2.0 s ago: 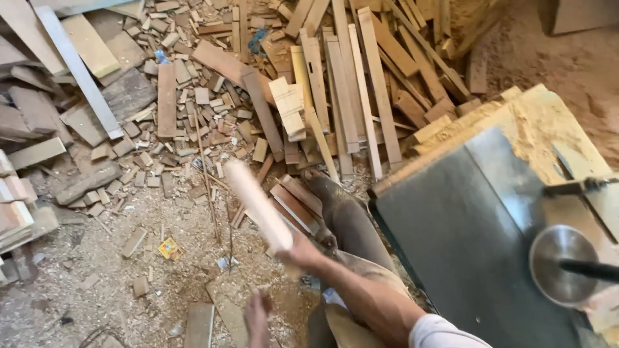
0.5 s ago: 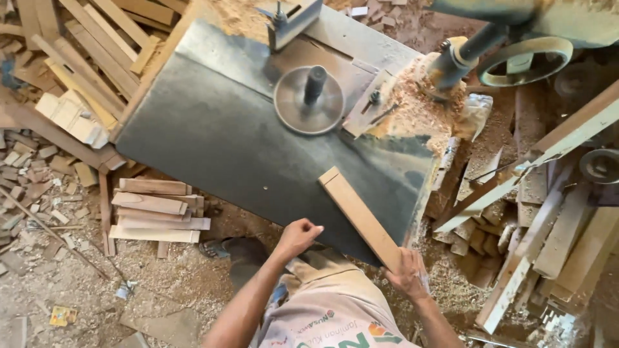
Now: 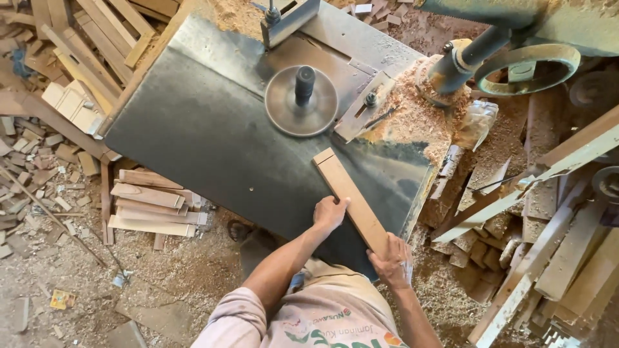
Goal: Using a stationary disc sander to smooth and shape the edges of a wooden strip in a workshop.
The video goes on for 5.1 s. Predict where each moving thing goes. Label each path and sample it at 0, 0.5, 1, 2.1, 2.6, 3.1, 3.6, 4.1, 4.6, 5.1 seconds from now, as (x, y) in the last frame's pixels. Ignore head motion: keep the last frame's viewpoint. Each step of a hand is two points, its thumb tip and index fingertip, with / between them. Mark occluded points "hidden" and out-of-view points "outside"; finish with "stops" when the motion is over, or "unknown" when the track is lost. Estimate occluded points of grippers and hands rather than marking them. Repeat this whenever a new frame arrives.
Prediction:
pinkish-brown wooden strip: (354, 205) (357, 185) (353, 181) (369, 209) (369, 204) (359, 188) (351, 180) (349, 176) (349, 174) (396, 219)
left hand: (348, 198)/(342, 210) (350, 181)/(344, 191) (345, 176)/(341, 186) (383, 198)/(357, 206) (367, 200)/(353, 219) (353, 182)/(345, 194) (346, 175)/(341, 188) (344, 171)/(339, 184) (343, 169)/(338, 186) (406, 231)/(417, 214)
right hand: (370, 252)/(387, 234) (371, 233)/(390, 213) (367, 228)/(386, 207) (380, 269)/(402, 240) (384, 252)/(401, 240) (373, 236)/(391, 216) (367, 228)/(385, 208) (365, 223)/(381, 203) (365, 223)/(382, 203) (436, 265)/(449, 234)

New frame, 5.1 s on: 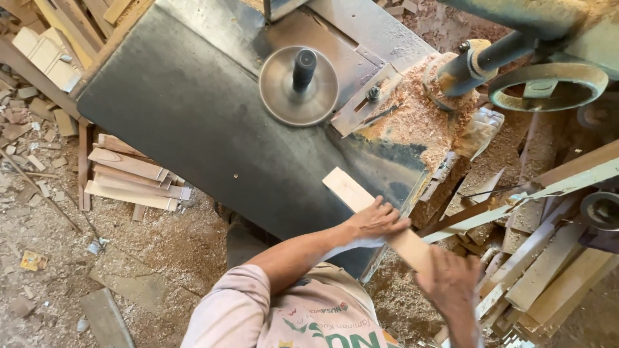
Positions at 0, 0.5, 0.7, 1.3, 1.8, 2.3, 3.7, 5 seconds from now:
pinkish-brown wooden strip: (382, 224) (384, 189) (352, 197) (343, 181) (341, 173) (338, 168) (368, 227) (339, 176)
left hand: (391, 238)/(405, 223) (393, 227)/(389, 214) (362, 219)/(352, 215) (344, 184)/(335, 195) (342, 177)/(335, 189) (339, 171)/(332, 182) (366, 218)/(360, 215) (338, 175)/(328, 186)
right hand: (416, 276)/(434, 247) (373, 248)/(383, 228) (361, 247)/(379, 232) (350, 225)/(372, 207) (349, 218)/(371, 201) (346, 213)/(368, 196) (378, 260)/(378, 252) (345, 223)/(367, 205)

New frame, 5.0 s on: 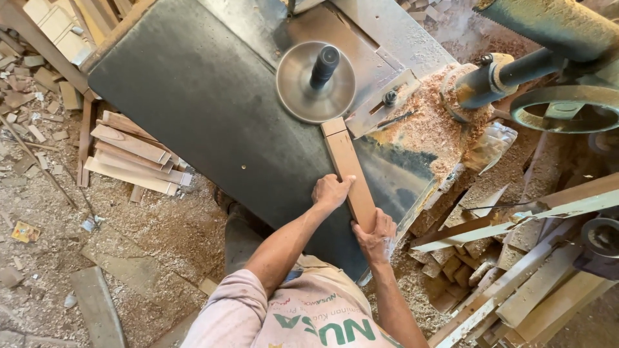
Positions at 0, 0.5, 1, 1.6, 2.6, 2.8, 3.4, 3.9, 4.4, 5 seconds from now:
pinkish-brown wooden strip: (350, 176) (349, 170) (347, 165) (350, 176) (234, 231) (203, 236) (158, 224) (127, 191) (124, 163) (119, 139)
left hand: (350, 175)/(338, 185) (349, 170)/(339, 180) (347, 166)/(337, 177) (352, 179)/(336, 186) (161, 249)/(143, 239) (116, 268)/(100, 264) (92, 233)/(99, 233) (115, 216)/(119, 219) (131, 230)/(134, 233) (152, 221)/(153, 230)
right hand: (352, 224)/(376, 208) (350, 217)/(373, 201) (349, 214)/(372, 198) (354, 228)/(375, 213) (268, 277)/(269, 240) (233, 280)/(231, 244) (153, 266)/(154, 226) (97, 223)/(119, 198) (91, 189)/(114, 169) (108, 128)/(128, 130)

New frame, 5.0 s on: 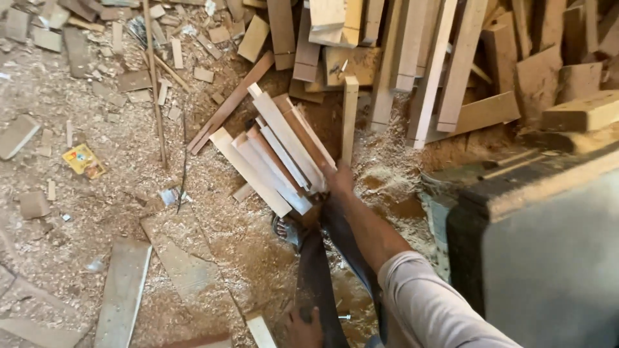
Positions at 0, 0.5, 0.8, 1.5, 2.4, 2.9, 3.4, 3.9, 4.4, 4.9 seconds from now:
yellowish wooden strip: (349, 121) (355, 120) (338, 197) outside outside outside outside outside outside outside
left hand: (314, 307)/(299, 307) (309, 303)/(295, 301) (294, 303)/(292, 303) outside outside outside outside outside outside outside
right hand: (323, 162)/(332, 167) (349, 150)/(354, 154) (352, 208)/(340, 213) outside outside outside outside outside outside outside

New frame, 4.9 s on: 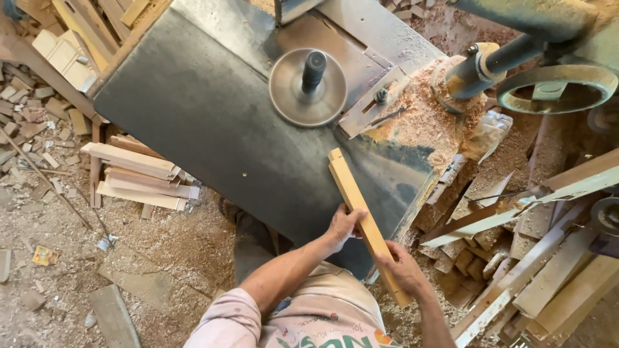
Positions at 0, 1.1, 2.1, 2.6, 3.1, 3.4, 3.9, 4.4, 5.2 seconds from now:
yellowish wooden strip: (368, 226) (347, 176) (342, 170) (368, 217) (406, 202) (353, 200) (346, 179) (344, 173) (342, 168)
left hand: (365, 211)/(358, 208) (341, 172)/(333, 188) (336, 166)/(329, 182) (361, 238)/(374, 223) (406, 232)/(395, 217) (360, 209)/(345, 217) (347, 180)/(336, 187) (344, 174)/(335, 182) (342, 169)/(332, 177)
right hand: (377, 253)/(381, 243) (349, 225)/(373, 211) (345, 218)/(368, 202) (376, 265)/(391, 253) (379, 261)/(405, 235) (361, 251)/(379, 235) (352, 230)/(372, 215) (350, 224)/(370, 209) (348, 219)/(367, 203)

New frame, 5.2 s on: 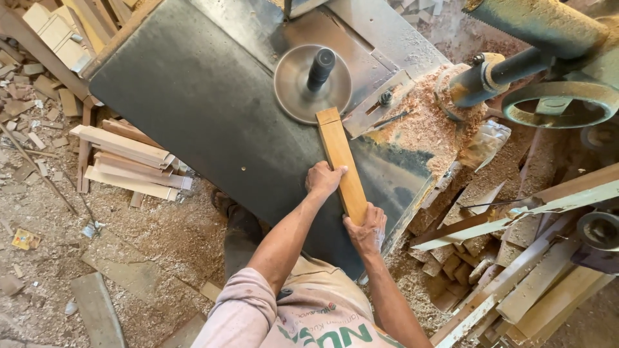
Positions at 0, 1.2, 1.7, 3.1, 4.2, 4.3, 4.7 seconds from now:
yellowish wooden strip: (343, 167) (352, 193) (347, 181) (342, 168) (361, 230) (357, 226) (348, 191)
left hand: (343, 168)/(333, 176) (348, 190)/(336, 202) (342, 175)/(333, 188) (338, 162)/(330, 179) (357, 214)/(355, 213) (357, 212)/(353, 216) (347, 192)/(333, 203)
right hand: (346, 218)/(366, 204) (355, 246)/(377, 232) (349, 233)/(370, 217) (342, 222)/(366, 206) (375, 265)/(373, 259) (369, 262)/(372, 255) (350, 242)/(373, 229)

